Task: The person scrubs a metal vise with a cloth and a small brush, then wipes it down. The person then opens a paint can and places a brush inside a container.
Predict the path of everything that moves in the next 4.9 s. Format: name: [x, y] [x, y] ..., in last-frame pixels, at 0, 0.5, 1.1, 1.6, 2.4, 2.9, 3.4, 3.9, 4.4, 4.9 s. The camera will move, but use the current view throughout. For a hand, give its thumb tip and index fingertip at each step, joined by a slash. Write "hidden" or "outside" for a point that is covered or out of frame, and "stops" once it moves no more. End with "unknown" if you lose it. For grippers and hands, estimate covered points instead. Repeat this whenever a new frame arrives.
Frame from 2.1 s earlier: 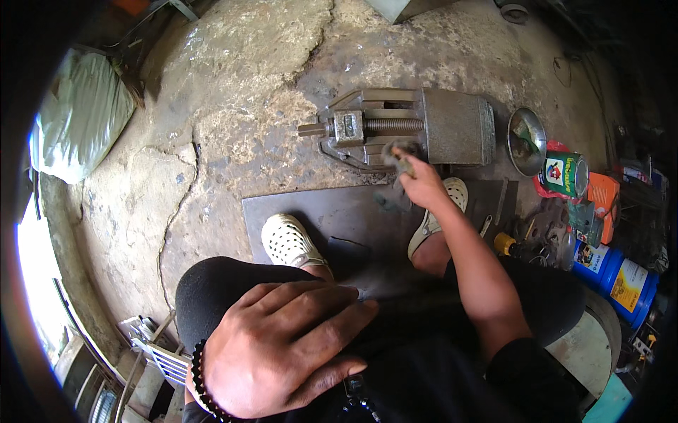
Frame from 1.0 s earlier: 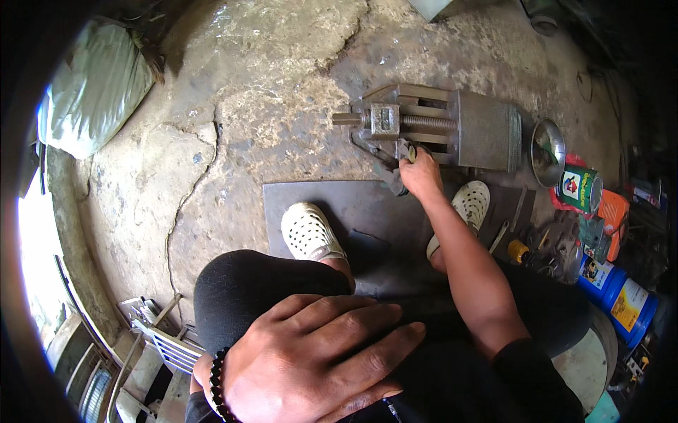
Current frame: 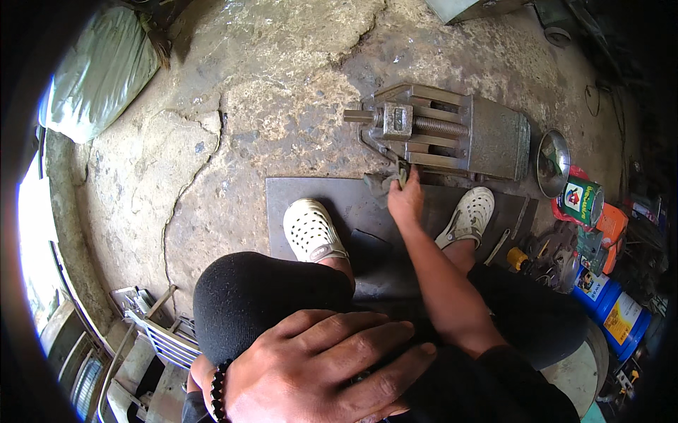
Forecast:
dirty gray cloth rag: [386, 182] [381, 190] [375, 165] [331, 166] [347, 140] [371, 179] [510, 84] [465, 58] [452, 90] [450, 90]
left hand: [406, 402]/[422, 353] [405, 401]/[420, 350] [409, 398]/[426, 349] [413, 399]/[430, 350] [405, 398]/[422, 350] [395, 397]/[420, 347] [431, 352]/[439, 278] [445, 63]/[457, 44] [445, 117]/[444, 114] [439, 120]/[437, 106]
right hand: [396, 179]/[416, 165] [383, 198]/[396, 173] [373, 180]/[380, 162] [350, 182]/[349, 152] [336, 155]/[347, 142] [387, 197]/[381, 162] [527, 98]/[511, 64] [517, 93]/[517, 65] [535, 160]/[531, 143] [531, 164]/[529, 143]

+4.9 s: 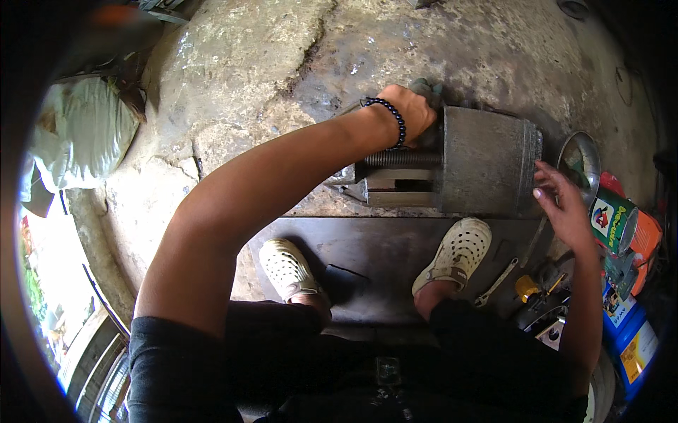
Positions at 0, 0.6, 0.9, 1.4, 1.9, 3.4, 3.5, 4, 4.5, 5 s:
dirty gray cloth rag: [426, 97] [397, 112] [365, 99] [390, 117] [356, 110] [375, 110] [350, 79] [367, 110] [274, 87] [366, 96]
left hand: [412, 140]/[412, 121] [369, 130]/[369, 124] [339, 91]/[341, 84] [356, 119]/[359, 114] [341, 120]/[342, 100] [359, 121]/[356, 94] [347, 96]/[334, 78] [358, 134]/[347, 106] [272, 109]/[262, 92] [358, 116]/[346, 100]
right hand: [538, 193]/[538, 163] [545, 205]/[550, 169] [553, 199]/[557, 165] [546, 197]/[547, 164] [548, 207]/[550, 175] [548, 209]/[549, 178] [550, 207]/[552, 176] [548, 210]/[550, 177] [555, 216]/[558, 184] [546, 210]/[544, 177]

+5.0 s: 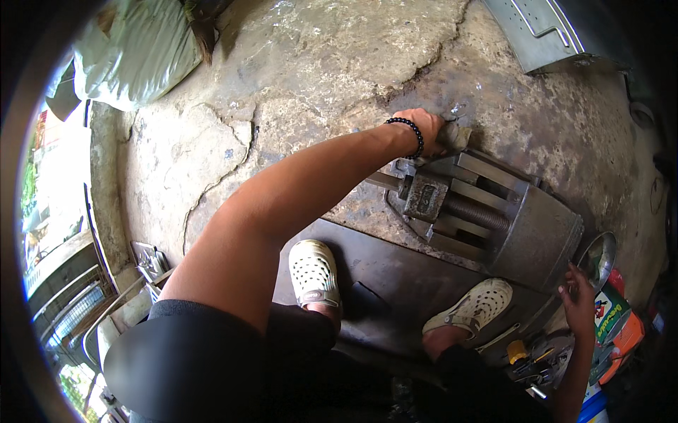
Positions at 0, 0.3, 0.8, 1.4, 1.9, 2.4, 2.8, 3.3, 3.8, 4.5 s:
dirty gray cloth rag: [454, 136] [380, 152] [417, 144] [404, 146] [388, 93] [426, 78] [448, 74] [352, 64] [180, 108] [421, 264]
left hand: [442, 153]/[433, 131] [375, 164]/[369, 145] [386, 152]/[417, 153] [375, 141]/[396, 137] [362, 102]/[381, 94] [397, 83]/[425, 71] [418, 78]/[444, 58] [334, 65]/[339, 42] [158, 119]/[155, 93] [422, 285]/[425, 219]
right hand: [563, 292]/[571, 264] [560, 295]/[569, 269] [561, 298]/[571, 270] [559, 303]/[568, 279] [563, 303]/[573, 281] [563, 309]/[573, 289] [570, 301]/[578, 284] [578, 303]/[583, 293] [567, 350]/[568, 347] unknown

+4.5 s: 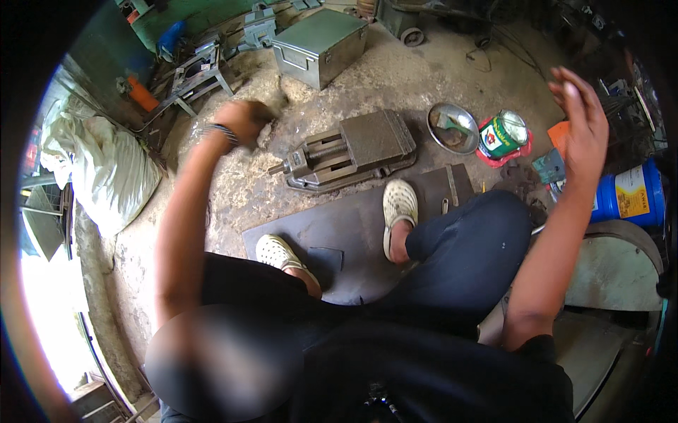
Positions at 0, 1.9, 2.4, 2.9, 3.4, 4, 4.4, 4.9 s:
dirty gray cloth rag: [261, 118] [347, 244] stops
heavy metal vise: [347, 151] [346, 157] [347, 153] [348, 153] [347, 153] [347, 153] [340, 144] [343, 129]
left hand: [269, 127]/[264, 121] [278, 184]/[267, 177] [276, 187]/[268, 181] [280, 181]/[279, 177] [280, 186]/[275, 187] [283, 183]/[281, 183] [287, 187]/[285, 187] [362, 190]/[359, 190]
right hand: [565, 90]/[557, 75] [516, 103]/[511, 93] [413, 87]/[419, 81] [405, 157]/[419, 165] [403, 150]/[414, 153] [404, 144]/[414, 149] [381, 121]/[398, 121] [350, 87]/[366, 76]

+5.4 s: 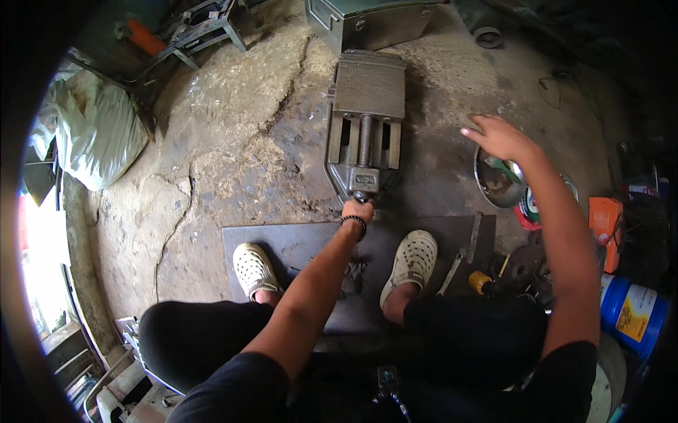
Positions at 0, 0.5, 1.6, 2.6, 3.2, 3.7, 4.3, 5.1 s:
heavy metal vise: [366, 125] [353, 127] [336, 137] [371, 173] [366, 171] [371, 178] stops
left hand: [370, 199]/[363, 204] [331, 202]/[332, 204] [295, 210]/[289, 211] [278, 172]/[277, 170] [277, 166]/[277, 163] [270, 176]/[267, 171] [242, 159]/[240, 135] [278, 140]/[288, 118]
right hand: [463, 128]/[472, 115] [516, 251]/[509, 244] [327, 73]/[335, 68] [417, 127]/[428, 128] [495, 201]/[495, 180] [514, 313]/[515, 308] [495, 273]/[496, 265] [552, 279]/[558, 278]

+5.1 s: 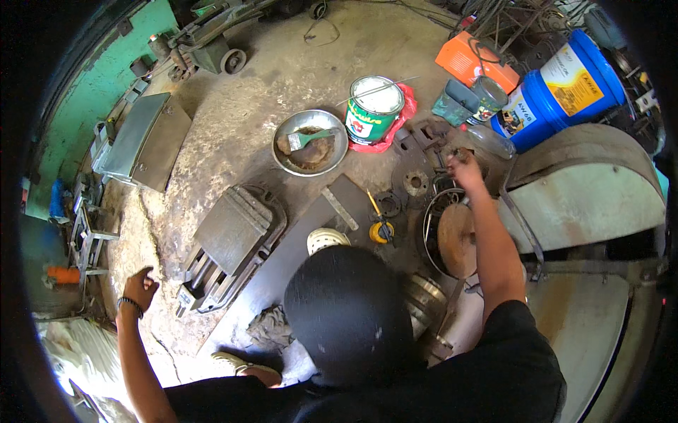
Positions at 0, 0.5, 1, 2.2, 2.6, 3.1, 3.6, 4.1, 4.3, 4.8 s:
blue-gray plastic container: [456, 103] [455, 104] [469, 104] [274, 309] [276, 311] [268, 316] [281, 305] [303, 288] [303, 292] [288, 304]
yellow-handled paintbrush: hidden hidden hidden [284, 294] [280, 294] [275, 293] [279, 277] [281, 260] [269, 224] [243, 177]
left hand: [153, 285]/[150, 268] [147, 309]/[143, 300] [163, 273]/[158, 263] [153, 377]/[139, 355] [165, 394]/[153, 368] [213, 364]/[200, 340] [279, 322]/[275, 318] [293, 284]/[294, 284] [294, 287]/[295, 287] [306, 272]/[297, 272]
right hand: [449, 158]/[458, 150] [463, 113]/[472, 112] [478, 113]/[489, 118] [299, 282]/[287, 278] [296, 299]/[287, 290] [280, 287]/[281, 279] [283, 263]/[283, 251] [292, 234]/[295, 227] [285, 195]/[285, 192] [264, 127]/[275, 147]

